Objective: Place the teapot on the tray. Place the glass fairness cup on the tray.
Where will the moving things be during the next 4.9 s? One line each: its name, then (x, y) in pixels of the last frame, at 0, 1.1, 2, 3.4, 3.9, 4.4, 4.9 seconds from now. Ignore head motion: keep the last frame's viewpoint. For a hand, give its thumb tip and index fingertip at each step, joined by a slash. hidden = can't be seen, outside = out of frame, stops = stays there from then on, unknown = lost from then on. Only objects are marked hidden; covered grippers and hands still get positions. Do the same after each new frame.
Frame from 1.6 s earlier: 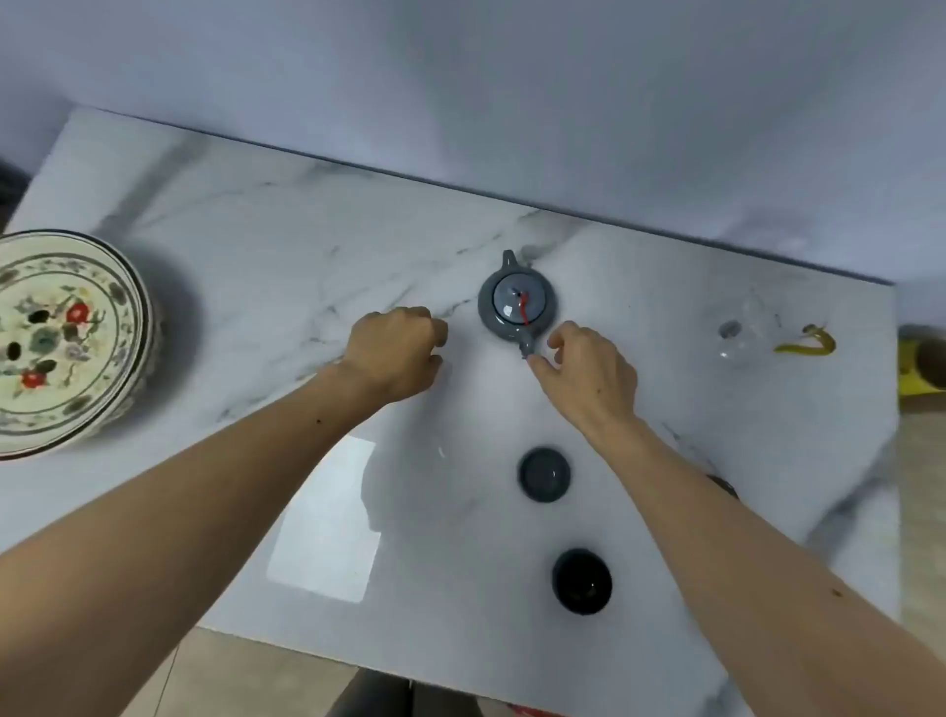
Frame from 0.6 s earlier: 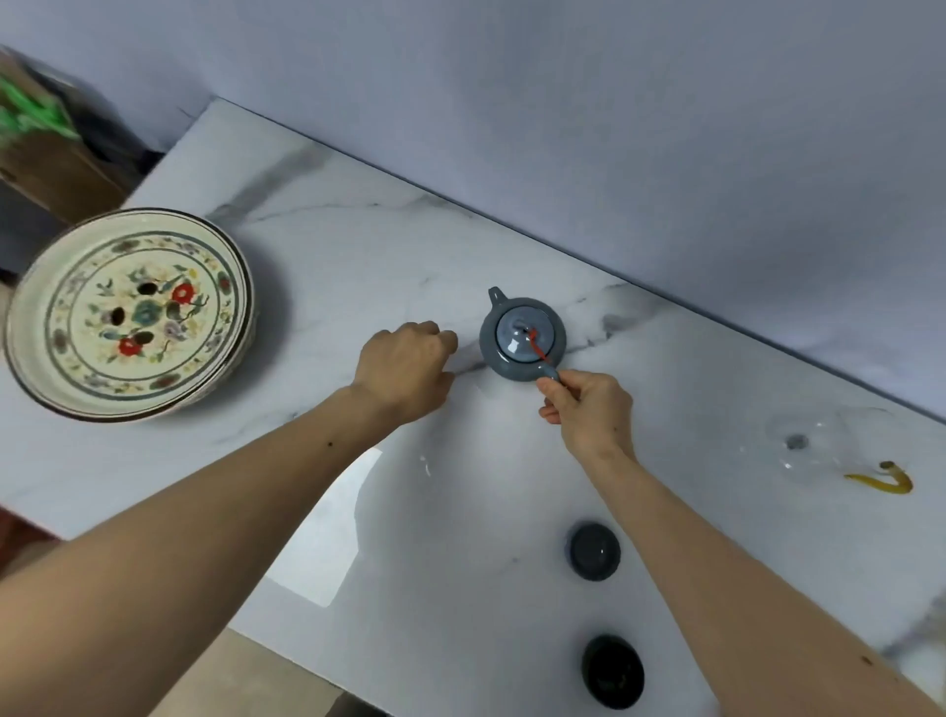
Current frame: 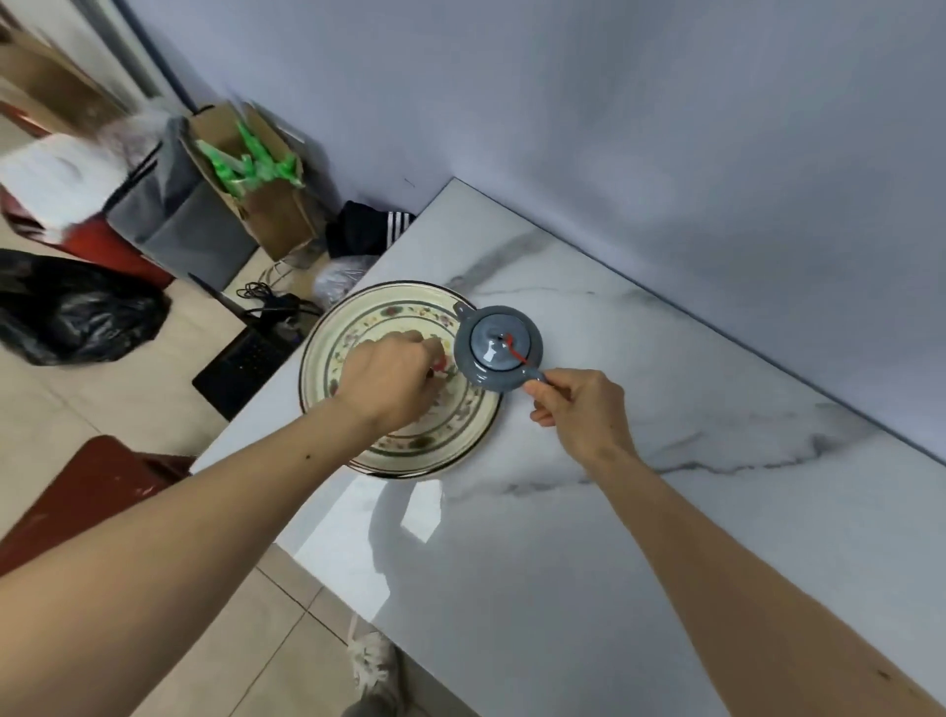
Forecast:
blue-gray teapot: (498, 347) (413, 321) stops
glass pitcher with yellow handle: outside outside outside outside outside outside (711, 457)
left hand: (443, 375)/(435, 357) (377, 352)/(367, 330) (625, 457)/(617, 432) outside outside outside/(927, 576) (638, 543)/(622, 509)
right hand: (533, 383)/(536, 398) (444, 339)/(450, 340) (768, 551)/(760, 548) outside outside outside (823, 522)/(799, 527)

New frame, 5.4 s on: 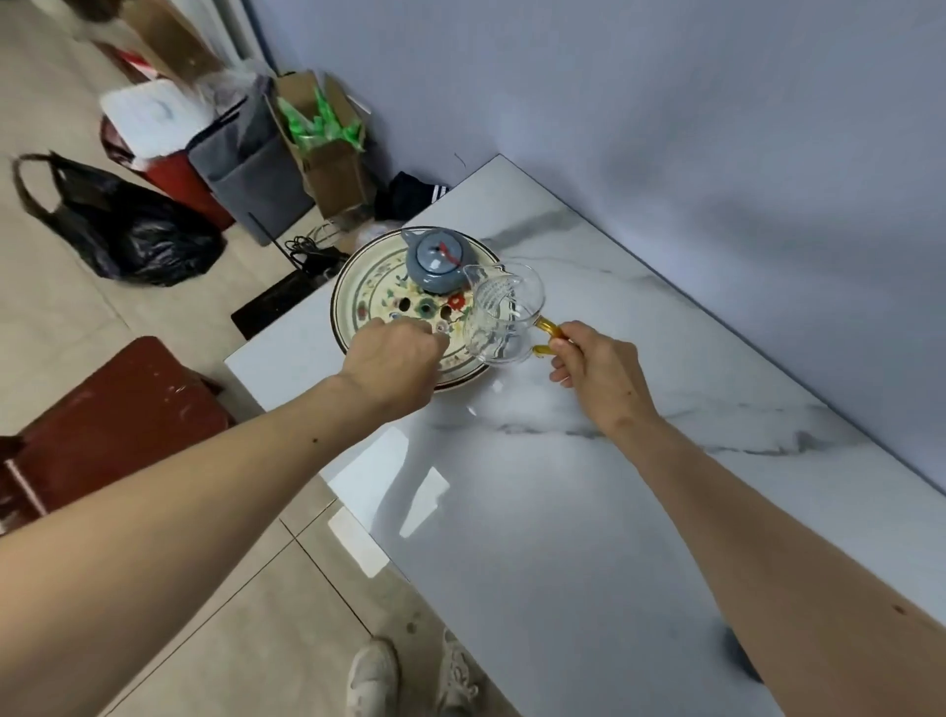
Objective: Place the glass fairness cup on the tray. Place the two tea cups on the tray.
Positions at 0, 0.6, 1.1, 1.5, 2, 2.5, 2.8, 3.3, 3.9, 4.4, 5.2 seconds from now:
glass pitcher with yellow handle: (503, 313) (456, 299) (460, 303) (463, 301) stops
gray-blue tea cup: (741, 653) (741, 653) (741, 653) (741, 653) (741, 653) (741, 653) (741, 653) (741, 653) (752, 640) (742, 637) (515, 471)
dark green tea cup: outside outside outside outside outside outside outside outside outside outside (596, 544)
left hand: (437, 360)/(430, 347) (398, 334)/(403, 323) (394, 333)/(404, 323) (391, 332)/(399, 323) (440, 354)/(441, 346) (584, 509)/(587, 486) (665, 619)/(664, 589) (708, 669)/(715, 629) (732, 665)/(760, 616) (725, 659)/(746, 617) (498, 501)/(508, 445)
right hand: (560, 340)/(549, 349) (499, 322)/(493, 328) (508, 315)/(503, 320) (506, 313)/(510, 306) (573, 402)/(576, 378) (740, 630)/(743, 592) outside outside outside outside (576, 590)/(602, 520)

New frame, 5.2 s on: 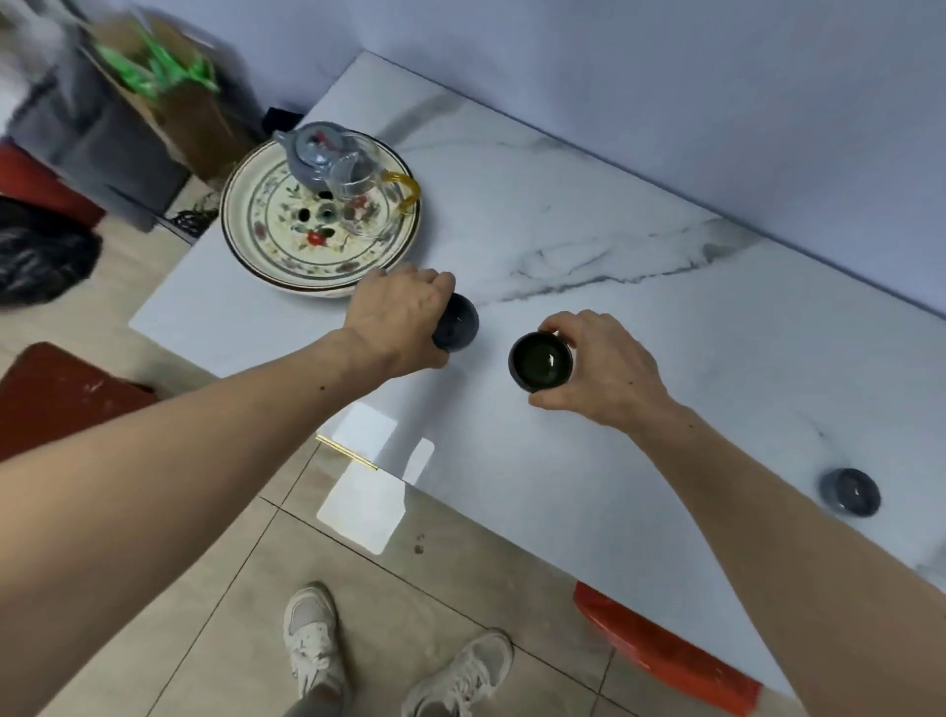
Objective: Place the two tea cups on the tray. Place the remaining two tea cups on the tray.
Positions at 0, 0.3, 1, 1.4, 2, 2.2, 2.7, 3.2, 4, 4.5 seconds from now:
gray-blue tea cup: (452, 322) (316, 278) (234, 187) (252, 185) (259, 183) stops
dark green tea cup: (541, 361) (415, 301) (312, 229) (300, 223) (304, 215) stops
left hand: (442, 351)/(438, 299) (308, 310)/(302, 259) (237, 218)/(227, 171) (249, 212)/(248, 164) (256, 205)/(256, 161) (258, 200)/(259, 158) (235, 174)/(241, 147) (379, 282)/(393, 267) (776, 458)/(775, 437) (820, 496)/(827, 461)
right hand: (532, 401)/(541, 337) (397, 336)/(415, 275) (276, 250)/(318, 212) (267, 233)/(316, 214) (275, 225)/(320, 219) (279, 218)/(322, 217) (307, 247)/(337, 241) (504, 430)/(500, 413) (908, 659)/(909, 634) (850, 615)/(902, 595)

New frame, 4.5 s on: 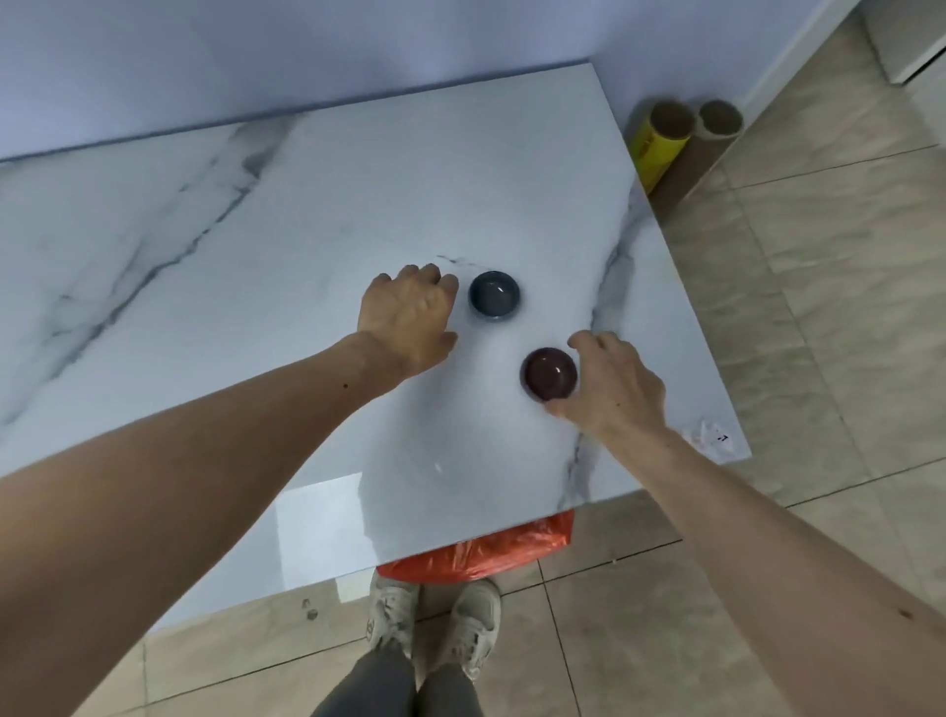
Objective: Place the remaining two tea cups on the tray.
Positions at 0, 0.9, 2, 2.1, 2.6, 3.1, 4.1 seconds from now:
dark blue tea cup: (494, 294) (462, 290) outside outside outside outside outside
maroon tea cup: (548, 374) (528, 347) outside outside outside outside outside
left hand: (450, 328)/(439, 289) (455, 317)/(446, 270) outside outside outside outside outside
right hand: (545, 406)/(572, 353) (523, 386)/(535, 330) outside outside outside outside outside

